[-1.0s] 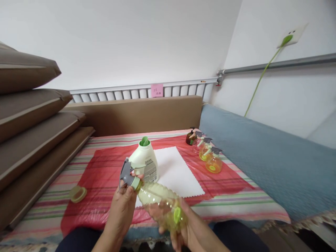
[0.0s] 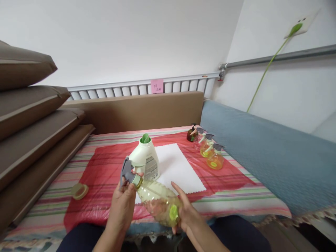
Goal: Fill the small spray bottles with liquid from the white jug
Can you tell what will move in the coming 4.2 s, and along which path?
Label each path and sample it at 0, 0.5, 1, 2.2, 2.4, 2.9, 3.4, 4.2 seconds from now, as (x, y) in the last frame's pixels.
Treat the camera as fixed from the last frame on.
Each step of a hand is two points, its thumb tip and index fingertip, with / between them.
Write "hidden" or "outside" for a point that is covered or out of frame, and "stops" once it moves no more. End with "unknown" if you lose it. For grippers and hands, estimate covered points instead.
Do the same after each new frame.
ribbed yellow spray bottle: (159, 201) (159, 197) (162, 195) (159, 196) (160, 193) (158, 199) (156, 199) (155, 207)
right hand: (180, 204)/(173, 182) (182, 190)/(167, 188) (179, 204)/(172, 179) (177, 198)/(165, 191) (173, 202)/(177, 178) (175, 205)/(164, 188) (173, 199)/(159, 194) (175, 202)/(151, 211)

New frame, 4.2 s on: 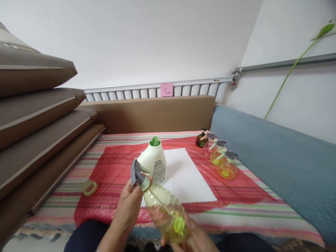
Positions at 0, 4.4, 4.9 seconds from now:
ribbed yellow spray bottle: (164, 211) (114, 147) (114, 147)
smooth yellow spray bottle: (227, 169) (181, 201) (178, 205)
gray and pale green trigger spray head: (230, 155) (178, 183) (167, 179)
left hand: (140, 185)/(143, 177) (183, 206)/(175, 186) (168, 206)/(164, 188)
right hand: (185, 209)/(160, 215) (180, 198)/(179, 178) (183, 194)/(168, 197)

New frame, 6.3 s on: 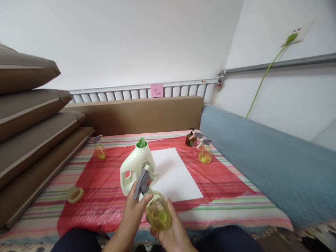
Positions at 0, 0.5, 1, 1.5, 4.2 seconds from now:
smooth yellow spray bottle: (159, 211) (158, 212) (160, 210) (162, 210) (206, 144)
gray and pale green trigger spray head: (143, 181) (141, 181) (120, 180) (116, 168) (153, 143)
white jug with green spout: (138, 167) (138, 167) (138, 167) (138, 167) (163, 161)
left hand: (151, 193)/(149, 180) (148, 191)/(147, 183) (136, 188)/(133, 178) (125, 172)/(128, 168) (155, 146)/(158, 148)
right hand: (167, 198)/(154, 201) (167, 199)/(153, 201) (167, 198)/(155, 201) (167, 196)/(156, 203) (206, 140)/(211, 134)

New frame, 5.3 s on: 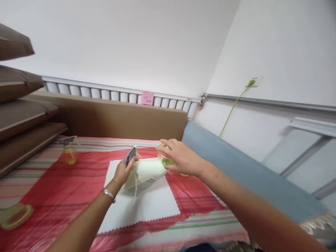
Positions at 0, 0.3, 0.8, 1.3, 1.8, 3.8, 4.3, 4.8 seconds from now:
smooth yellow spray bottle: (165, 153) (158, 153) (152, 144) (148, 138) (147, 183) (135, 201) (132, 204) (127, 226)
gray and pale green trigger spray head: (131, 155) (126, 156) (111, 159) (98, 163) (84, 162) (95, 184) (93, 184) (97, 182)
white jug with green spout: (143, 176) (141, 176) (131, 177) (122, 178) (124, 171) stops
left hand: (133, 158)/(137, 160) (128, 160)/(134, 161) (114, 161)/(122, 163) (100, 165)/(111, 165) (83, 163)/(98, 162) (105, 187)/(119, 184) (104, 187)/(118, 188) (107, 186)/(118, 195)
right hand: (167, 163)/(157, 150) (161, 162)/(150, 151) (151, 152)/(148, 133) (146, 140)/(152, 123) (155, 174)/(149, 174) (149, 195)/(151, 186) (137, 215)/(150, 185) (145, 206)/(119, 235)

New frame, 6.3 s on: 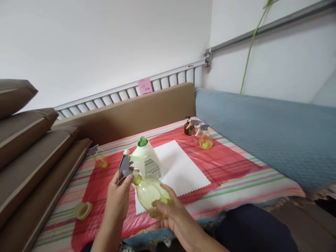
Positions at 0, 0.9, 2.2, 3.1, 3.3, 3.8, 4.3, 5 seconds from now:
smooth yellow spray bottle: (153, 197) (162, 195) (161, 206) (157, 202) (158, 208) (157, 200) (157, 197) (158, 211)
gray and pale green trigger spray head: (126, 165) (132, 169) (133, 174) (126, 176) (129, 176) (125, 174) (128, 178) (130, 175)
left hand: (132, 173)/(130, 168) (139, 178)/(137, 169) (143, 182)/(143, 178) (134, 182)/(136, 179) (137, 183)/(138, 181) (135, 181)/(133, 180) (138, 184)/(135, 181) (136, 186)/(137, 181)
right hand: (160, 201)/(159, 184) (167, 205)/(172, 182) (177, 191)/(156, 213) (174, 207)/(164, 188) (175, 190)/(156, 214) (172, 207)/(167, 188) (173, 199)/(164, 188) (174, 194)/(153, 216)

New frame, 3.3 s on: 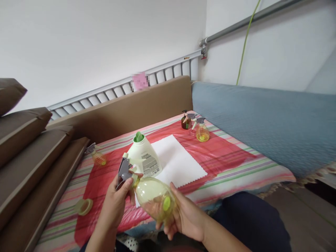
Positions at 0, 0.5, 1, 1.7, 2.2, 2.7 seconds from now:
smooth yellow spray bottle: (155, 200) (153, 193) (154, 190) (155, 202) (154, 201) (152, 198)
right hand: (171, 182)/(153, 205) (168, 198)/(164, 181) (169, 191)/(161, 181) (170, 186)/(150, 208) (170, 186)/(150, 200) (168, 196)/(155, 186)

